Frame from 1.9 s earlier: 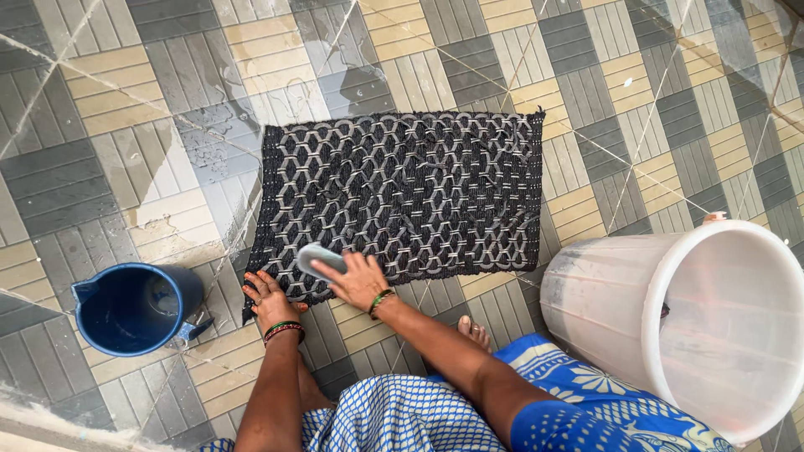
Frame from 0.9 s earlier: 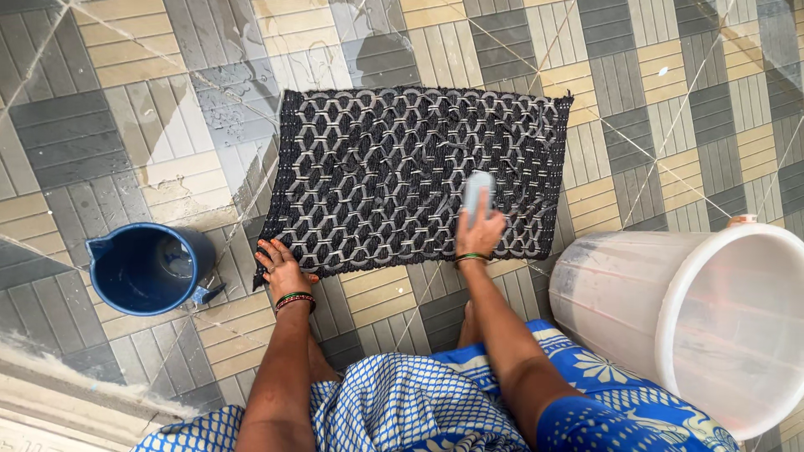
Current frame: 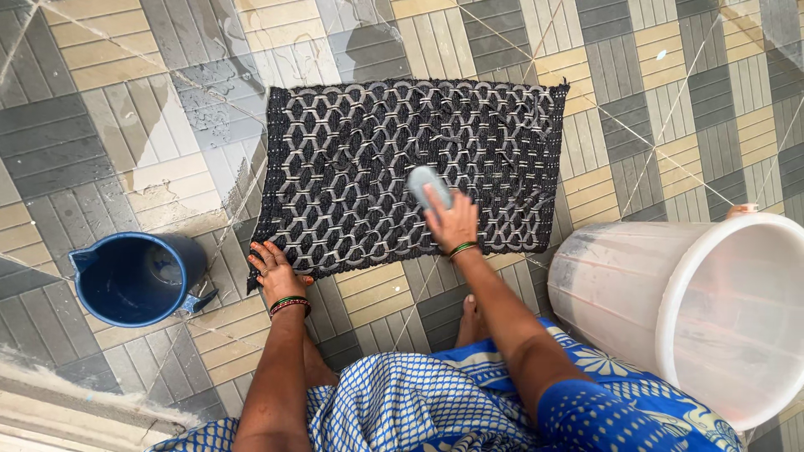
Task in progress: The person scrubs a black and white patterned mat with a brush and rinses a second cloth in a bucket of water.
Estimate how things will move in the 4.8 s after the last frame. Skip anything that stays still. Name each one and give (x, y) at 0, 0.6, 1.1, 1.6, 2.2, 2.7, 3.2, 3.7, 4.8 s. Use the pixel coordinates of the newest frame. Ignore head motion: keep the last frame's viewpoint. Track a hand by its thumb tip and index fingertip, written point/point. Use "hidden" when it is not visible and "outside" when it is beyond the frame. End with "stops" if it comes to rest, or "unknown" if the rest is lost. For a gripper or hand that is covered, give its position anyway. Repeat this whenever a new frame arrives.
black and white patterned mat: (412, 172) (413, 168) (417, 173) (415, 167) (410, 172) (420, 176) (441, 188) (476, 187) (566, 302)
pale blue scrub brush: (430, 190) (371, 155) (308, 130) (266, 188) (406, 237) (557, 335) (541, 373) stops
left hand: (314, 281)/(264, 242) (312, 278)/(264, 242) (312, 280)/(265, 242) (312, 273)/(264, 234) (311, 264)/(262, 224) (286, 236)/(245, 236) (355, 216)/(342, 212) (418, 293)/(419, 285) (445, 319)/(456, 295)
right hand: (422, 216)/(418, 189) (382, 186)/(374, 160) (332, 160)/(311, 140) (301, 209)/(269, 197) (411, 233)/(407, 206) (519, 288)/(557, 282) (456, 236)/(457, 227) (450, 231)/(474, 220) outside

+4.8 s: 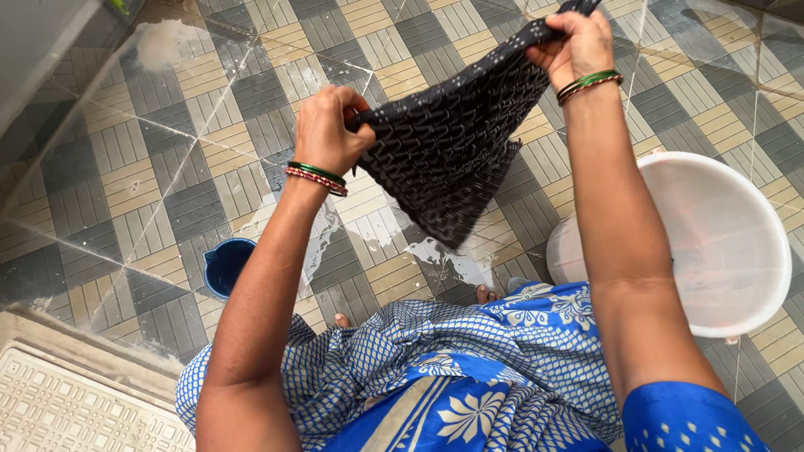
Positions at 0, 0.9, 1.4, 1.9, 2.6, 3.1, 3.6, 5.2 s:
black and white patterned mat: (450, 148) (371, 130) (396, 163) (392, 33) (404, 166) (395, 162) (380, 167) (391, 159)
left hand: (361, 128)/(361, 114) (103, 29)/(105, 22) (282, 47)/(281, 28) (283, 6)/outside (357, 266)/(351, 249) (357, 267)/(356, 253) (353, 281)/(351, 269) (364, 276)/(361, 265)
right hand: (556, 18)/(562, 14) outside/(616, 3) (474, 20)/(479, 14) unknown

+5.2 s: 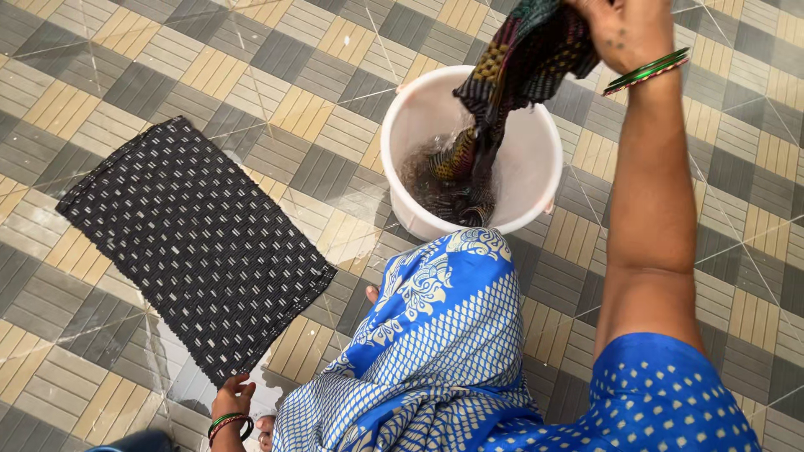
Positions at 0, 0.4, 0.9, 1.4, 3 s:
black and white patterned mat: (197, 249) (190, 247) (181, 249) stops
left hand: (258, 379)/(248, 369) (256, 376)/(247, 366) (251, 366)/(238, 357) (201, 359)/(188, 344) (227, 428)/(211, 411)

